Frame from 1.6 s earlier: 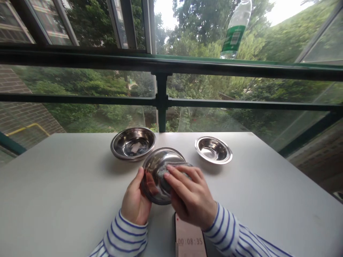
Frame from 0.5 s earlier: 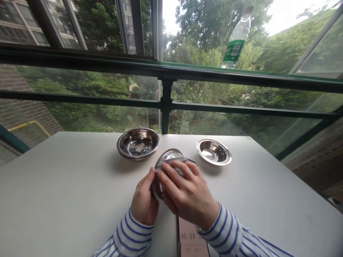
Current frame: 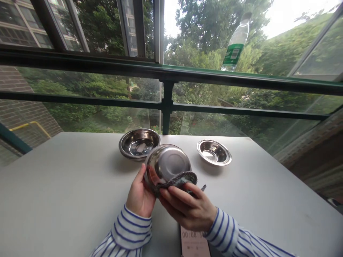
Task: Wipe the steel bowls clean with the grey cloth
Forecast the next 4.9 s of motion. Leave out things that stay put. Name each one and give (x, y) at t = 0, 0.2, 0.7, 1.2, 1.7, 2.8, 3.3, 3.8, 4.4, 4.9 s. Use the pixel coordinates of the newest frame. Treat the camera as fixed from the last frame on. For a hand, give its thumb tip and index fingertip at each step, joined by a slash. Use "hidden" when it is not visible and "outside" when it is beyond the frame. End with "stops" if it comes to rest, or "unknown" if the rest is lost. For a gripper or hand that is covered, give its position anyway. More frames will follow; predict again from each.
steel bowl: (168, 171) (169, 171) (167, 171) (173, 181) (167, 172) (166, 173) (166, 173) (167, 174) (167, 175) (167, 172)
grey cloth: (181, 182) (182, 183) (188, 168) (188, 169) (189, 171) (176, 170) (175, 167) (176, 168) (176, 172) (177, 175)
left hand: (148, 166)/(152, 161) (147, 166)/(152, 159) (144, 167)/(149, 157) (159, 169)/(165, 170) (147, 166)/(151, 160) (148, 165)/(156, 160) (149, 165)/(157, 160) (152, 166)/(159, 163) (152, 166)/(159, 163) (148, 167)/(155, 160)
right hand: (172, 208)/(162, 203) (171, 208)/(161, 203) (194, 183)/(190, 165) (175, 177)/(164, 168) (197, 174)/(192, 158) (178, 185)/(170, 170) (178, 186)/(170, 170) (182, 173)/(174, 157) (170, 169)/(162, 159) (172, 199)/(162, 186)

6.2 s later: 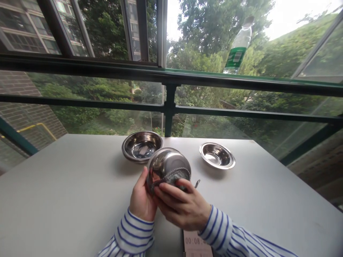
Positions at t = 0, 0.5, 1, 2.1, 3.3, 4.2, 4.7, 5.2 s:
steel bowl: (169, 173) (171, 174) (169, 176) (172, 177) (175, 176) (175, 176) (175, 176) (176, 182)
grey cloth: (176, 178) (188, 167) (173, 169) (208, 183) (193, 188) (188, 188) (189, 187) (200, 174)
left hand: (150, 169)/(158, 165) (151, 167)/(156, 163) (152, 167)/(161, 163) (182, 194)/(186, 192) (180, 179)/(176, 174) (176, 176)/(186, 166) (187, 183)/(188, 171) (158, 174)/(158, 182)
right hand: (164, 208)/(155, 203) (196, 173)/(189, 160) (166, 193)/(154, 181) (217, 167)/(209, 162) (216, 177)/(201, 168) (193, 187)/(186, 173) (195, 190)/(186, 172) (203, 178)/(204, 168)

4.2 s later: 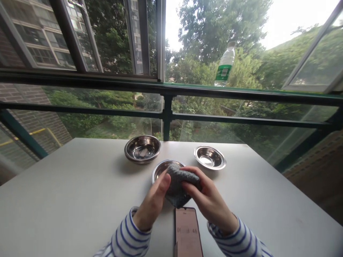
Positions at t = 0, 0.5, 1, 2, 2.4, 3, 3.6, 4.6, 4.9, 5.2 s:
steel bowl: (168, 176) (168, 176) (173, 182) (177, 185) (176, 181) (175, 181) (174, 183) (175, 184) (173, 182) (175, 185)
grey cloth: (181, 185) (182, 184) (194, 175) (161, 184) (167, 181) (158, 187) (181, 196) (175, 177) (170, 183) (167, 166)
left hand: (170, 175)/(180, 167) (180, 181)/(182, 171) (157, 175)/(156, 183) (156, 176)/(169, 185) (155, 174)/(165, 178) (158, 176)/(166, 177) (163, 184)/(163, 173) stops
right hand: (185, 184)/(180, 172) (187, 187)/(179, 172) (197, 178)/(198, 169) (164, 193)/(159, 188) (172, 182)/(166, 180) (167, 201)/(156, 197) (186, 215)/(184, 224) (177, 183)/(172, 183) (170, 184)/(164, 180) (168, 169)/(163, 162)

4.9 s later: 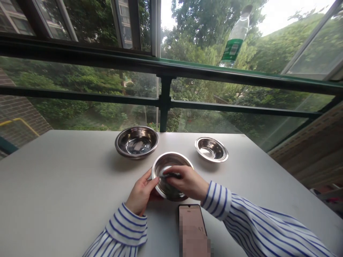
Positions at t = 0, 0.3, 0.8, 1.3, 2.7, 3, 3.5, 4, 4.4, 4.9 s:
steel bowl: (173, 176) (175, 179) (176, 181) (174, 174) (175, 179) (174, 177) (172, 171) (170, 167) stops
grey cloth: (169, 177) (165, 159) (161, 160) (156, 187) (174, 172) (171, 164) (173, 179) (161, 178) (163, 179) (162, 182)
left hand: (163, 177)/(160, 166) (163, 179)/(161, 167) (164, 178)/(162, 168) (151, 167)/(162, 167) (162, 185)/(162, 169) (161, 182)/(160, 166) (158, 177)/(155, 162) stops
right hand: (169, 178)/(162, 174) (166, 162)/(161, 155) (163, 159)/(159, 156) (165, 190)/(153, 194) (174, 181)/(171, 180) (174, 167)/(167, 165) (174, 183)/(171, 186) (162, 177)/(157, 173) (168, 177)/(162, 173) (167, 182)/(162, 180)

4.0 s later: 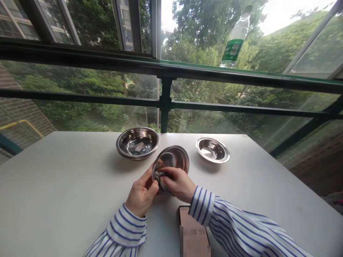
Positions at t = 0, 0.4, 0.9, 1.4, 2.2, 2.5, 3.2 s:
grey cloth: (161, 179) (164, 180) (163, 183) (185, 168) (173, 181) (164, 183) (174, 182)
right hand: (163, 178)/(158, 174) (169, 179)/(162, 174) (168, 183)/(163, 181) (172, 181)/(172, 184) (172, 185)/(170, 186) (164, 181)/(159, 176) (172, 188)/(166, 183)

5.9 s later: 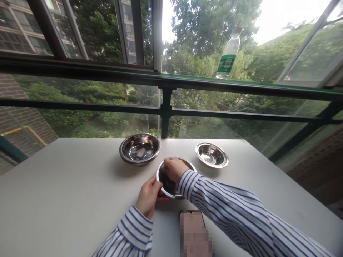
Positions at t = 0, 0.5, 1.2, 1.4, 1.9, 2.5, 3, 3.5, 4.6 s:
steel bowl: (176, 178) (175, 175) (172, 175) (173, 177) (174, 182) (175, 177) (172, 177) (172, 178) (172, 167)
grey cloth: (169, 176) (166, 178) (164, 180) (180, 186) (160, 162) (155, 190) (192, 176) (189, 179) (194, 185)
left hand: (165, 184)/(166, 173) (164, 182)/(164, 171) (161, 182)/(161, 171) (161, 182)/(162, 171) (161, 183)/(162, 173) (155, 174)/(164, 175) (156, 179)/(157, 171) (157, 179)/(157, 171) (151, 175)/(150, 171)
right hand: (166, 172)/(163, 168) (165, 178)/(161, 175) (162, 180)/(157, 177) (181, 187)/(175, 187) (159, 163)/(156, 163) (160, 192)/(153, 195) (196, 180)/(189, 187) (191, 182)/(187, 183) (200, 190)/(191, 185)

